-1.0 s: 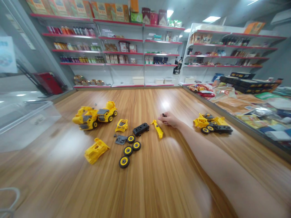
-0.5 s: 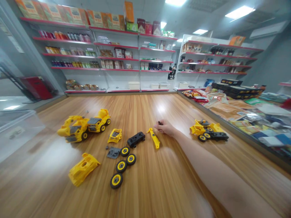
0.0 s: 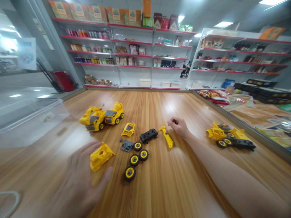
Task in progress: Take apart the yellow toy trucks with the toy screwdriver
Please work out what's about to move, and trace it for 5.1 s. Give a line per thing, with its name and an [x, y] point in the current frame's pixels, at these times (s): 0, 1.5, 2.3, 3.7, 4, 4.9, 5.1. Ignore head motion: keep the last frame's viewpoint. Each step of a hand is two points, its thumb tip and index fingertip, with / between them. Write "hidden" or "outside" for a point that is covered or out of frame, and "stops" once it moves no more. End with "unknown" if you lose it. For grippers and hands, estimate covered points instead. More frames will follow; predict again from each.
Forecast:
black toy screwdriver: [175, 122] [172, 131] [155, 152] [147, 140] [144, 142] [141, 147] [141, 148]
yellow truck body shell: [100, 157] [128, 136] [124, 133] [121, 136] [123, 138] [125, 141] [125, 141]
yellow truck body insert: [106, 151] [135, 134] [131, 133] [129, 137] [130, 141] [131, 146] [132, 147]
left hand: [113, 162]/[104, 141] [126, 138]/[128, 130] [120, 131]/[126, 130] [119, 132]/[126, 125] [120, 133]/[130, 127] [123, 136]/[132, 129] [124, 136]/[132, 130]
right hand: [169, 122]/[171, 126] [163, 133]/[164, 135] [152, 153]/[148, 152] [145, 144]/[141, 131] [145, 146]/[136, 140] [136, 154]/[138, 144] [137, 154]/[138, 145]

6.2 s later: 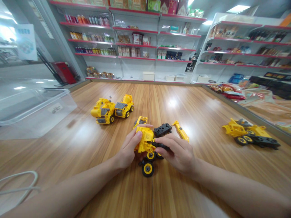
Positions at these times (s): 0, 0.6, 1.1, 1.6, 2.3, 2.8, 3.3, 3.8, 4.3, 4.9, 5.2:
black toy screwdriver: [159, 145] [158, 148] [162, 143] [162, 142] [164, 139] [164, 139] [164, 140] [164, 140] [165, 142] stops
left hand: [141, 131]/[149, 126] [140, 130]/[154, 128] [144, 133]/[149, 126] [147, 134]/[152, 130] stops
right hand: [159, 151]/[156, 142] [158, 153]/[155, 145] [159, 146]/[156, 137] [161, 146]/[158, 138] [162, 143]/[163, 127] [162, 144]/[161, 127] [161, 145]/[160, 128] [162, 143]/[161, 126] [163, 145]/[161, 128] [162, 147]/[160, 131] [161, 148]/[159, 134]

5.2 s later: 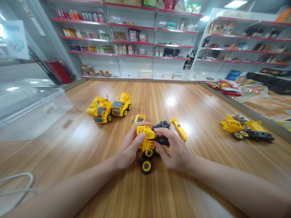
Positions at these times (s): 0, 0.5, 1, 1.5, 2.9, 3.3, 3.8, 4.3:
left hand: [145, 133]/[149, 128] [147, 138]/[151, 129] [148, 141]/[153, 131] [148, 140]/[152, 130] [145, 135]/[151, 129] [146, 137]/[152, 129] [147, 140]/[153, 131] [145, 133]/[149, 128]
right hand: [159, 145]/[156, 132] [157, 145]/[158, 147] [158, 145]/[158, 147] [157, 145]/[158, 148] [156, 144]/[155, 147] [156, 145]/[157, 150] [155, 147]/[157, 147] [157, 144]/[155, 142]

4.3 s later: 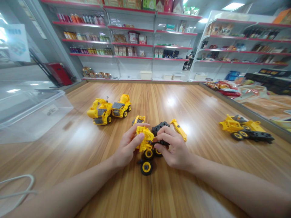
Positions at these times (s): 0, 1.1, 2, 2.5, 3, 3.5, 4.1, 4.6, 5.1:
black toy screwdriver: [163, 143] [166, 143] [177, 129] [163, 141] [164, 141] [155, 145] [168, 130] [177, 121] hidden
yellow truck body shell: [143, 136] [141, 136] [123, 121] [136, 128] [138, 130] [142, 136] [149, 133] [170, 121] [171, 126]
yellow truck body insert: [148, 144] [152, 141] [167, 118] [157, 131] [163, 136] [166, 134] stops
left hand: [145, 134]/[149, 130] [144, 136]/[149, 126] [122, 119]/[127, 115] [135, 124]/[141, 128] [136, 125]/[141, 130] [144, 137]/[145, 142] [147, 138]/[148, 146] [152, 155]/[155, 140] [141, 149]/[142, 150]
right hand: [157, 145]/[155, 143] [157, 143]/[155, 135] [169, 126]/[171, 121] [163, 137]/[159, 134] [166, 139]/[166, 137] [155, 148]/[148, 136] [153, 147]/[153, 130] [165, 126]/[172, 118] [166, 128]/[168, 126]

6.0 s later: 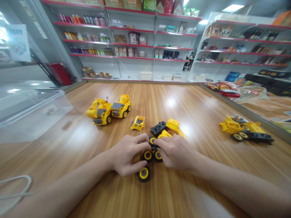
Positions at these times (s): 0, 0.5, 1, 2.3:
left hand: [144, 162]/[149, 154] [146, 157]/[152, 150] [146, 151]/[152, 147] [143, 165]/[147, 161]

